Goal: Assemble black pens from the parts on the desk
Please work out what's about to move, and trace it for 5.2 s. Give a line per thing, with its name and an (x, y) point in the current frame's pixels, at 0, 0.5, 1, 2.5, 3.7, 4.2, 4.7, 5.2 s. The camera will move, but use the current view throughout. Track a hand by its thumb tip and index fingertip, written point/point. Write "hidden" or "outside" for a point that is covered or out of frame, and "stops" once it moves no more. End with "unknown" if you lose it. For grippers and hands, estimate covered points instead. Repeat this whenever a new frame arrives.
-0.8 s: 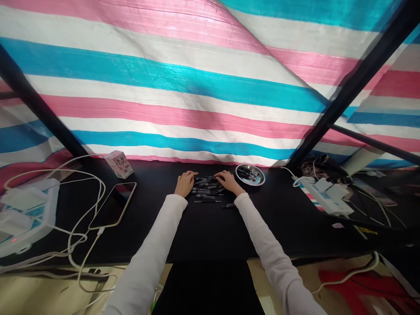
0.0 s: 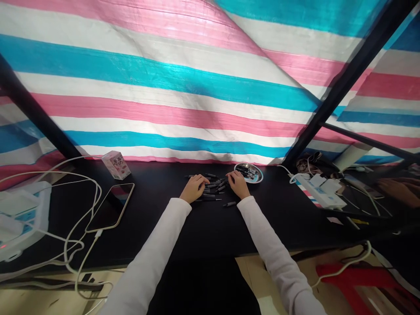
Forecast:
left hand: (203, 183)/(209, 184) (210, 199)/(212, 200) (213, 200)/(211, 200) (206, 186)/(210, 184) stops
right hand: (230, 176)/(226, 177) (231, 177)/(229, 180) (222, 182)/(221, 187) (231, 181)/(225, 175) (218, 185)/(216, 180) (219, 185)/(215, 178) stops

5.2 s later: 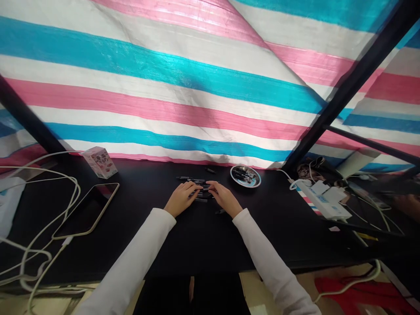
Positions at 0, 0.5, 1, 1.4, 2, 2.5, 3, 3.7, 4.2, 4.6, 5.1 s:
short black pen part: (219, 211) (219, 211) (224, 211) (215, 210) (200, 198) (180, 174) (182, 181) (192, 182) (198, 193) (207, 205) (208, 205)
left hand: (198, 191)/(203, 189) (202, 192)/(205, 188) (220, 216)/(224, 211) (209, 211)/(208, 211) (209, 198)/(209, 196) (183, 176)/(185, 173) (188, 181)/(187, 175) (195, 186)/(197, 179) (205, 198)/(204, 185) (209, 207)/(212, 207) (198, 202)/(199, 201)
right hand: (210, 191)/(205, 183) (211, 192)/(206, 191) (221, 183)/(216, 182) (222, 183)/(217, 181) (222, 182)/(217, 180) (217, 186)/(213, 184) stops

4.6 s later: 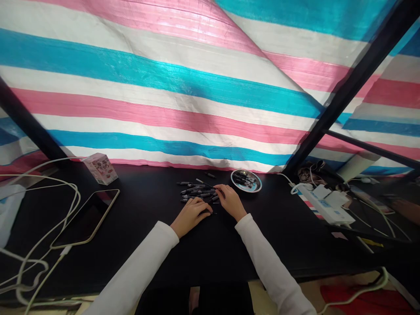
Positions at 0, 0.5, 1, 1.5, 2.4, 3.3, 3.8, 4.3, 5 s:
left hand: (210, 214)/(213, 213) (199, 209)/(200, 207) (187, 193)/(189, 190) (186, 193)/(188, 191) (190, 196)/(194, 193) stops
right hand: (218, 191)/(214, 189) (220, 190)/(214, 189) (222, 189)/(216, 188) (223, 189)/(218, 188) (208, 204)/(209, 198) (216, 196)/(216, 194) stops

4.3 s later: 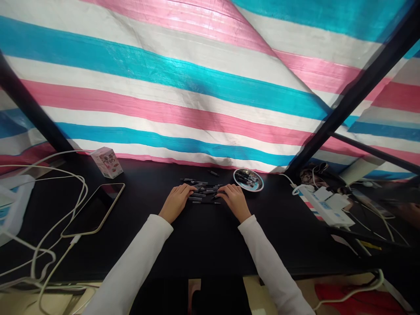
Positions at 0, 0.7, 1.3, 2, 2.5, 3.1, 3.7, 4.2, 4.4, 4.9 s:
left hand: (192, 192)/(197, 191) (191, 192)/(197, 191) (190, 192)/(196, 191) (201, 200)/(206, 197) (202, 200)/(207, 196) (201, 199)/(206, 196) (201, 199)/(206, 196) (201, 201)/(208, 194) (199, 202)/(208, 198) (203, 189)/(193, 175)
right hand: (217, 195)/(219, 192) (218, 194)/(219, 191) (217, 195)/(219, 193) (210, 199)/(210, 197) (212, 198)/(210, 195) (213, 199)/(213, 197) (211, 200)/(212, 198) (213, 201)/(214, 199) (213, 203)/(213, 204) (210, 205)/(206, 214)

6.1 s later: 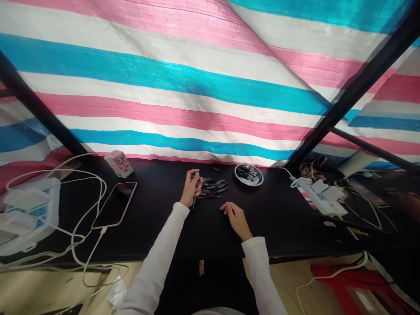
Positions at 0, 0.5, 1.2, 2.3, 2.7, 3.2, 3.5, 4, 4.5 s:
black pen: (196, 192) (177, 187) (167, 185) (175, 184) (176, 184) (179, 186) stops
left hand: (200, 173)/(199, 171) (181, 176)/(178, 170) (173, 187)/(169, 175) (174, 187)/(179, 184) (176, 187)/(179, 191) (202, 194)/(207, 196) (212, 196)/(210, 196) (210, 193)/(209, 193) (209, 192)/(209, 193)
right hand: (228, 203)/(221, 210) (244, 183)/(240, 184) (234, 182)/(231, 183) (231, 188)/(230, 189) (236, 188)/(233, 189) (228, 190)/(227, 192) (226, 193)/(225, 194) stops

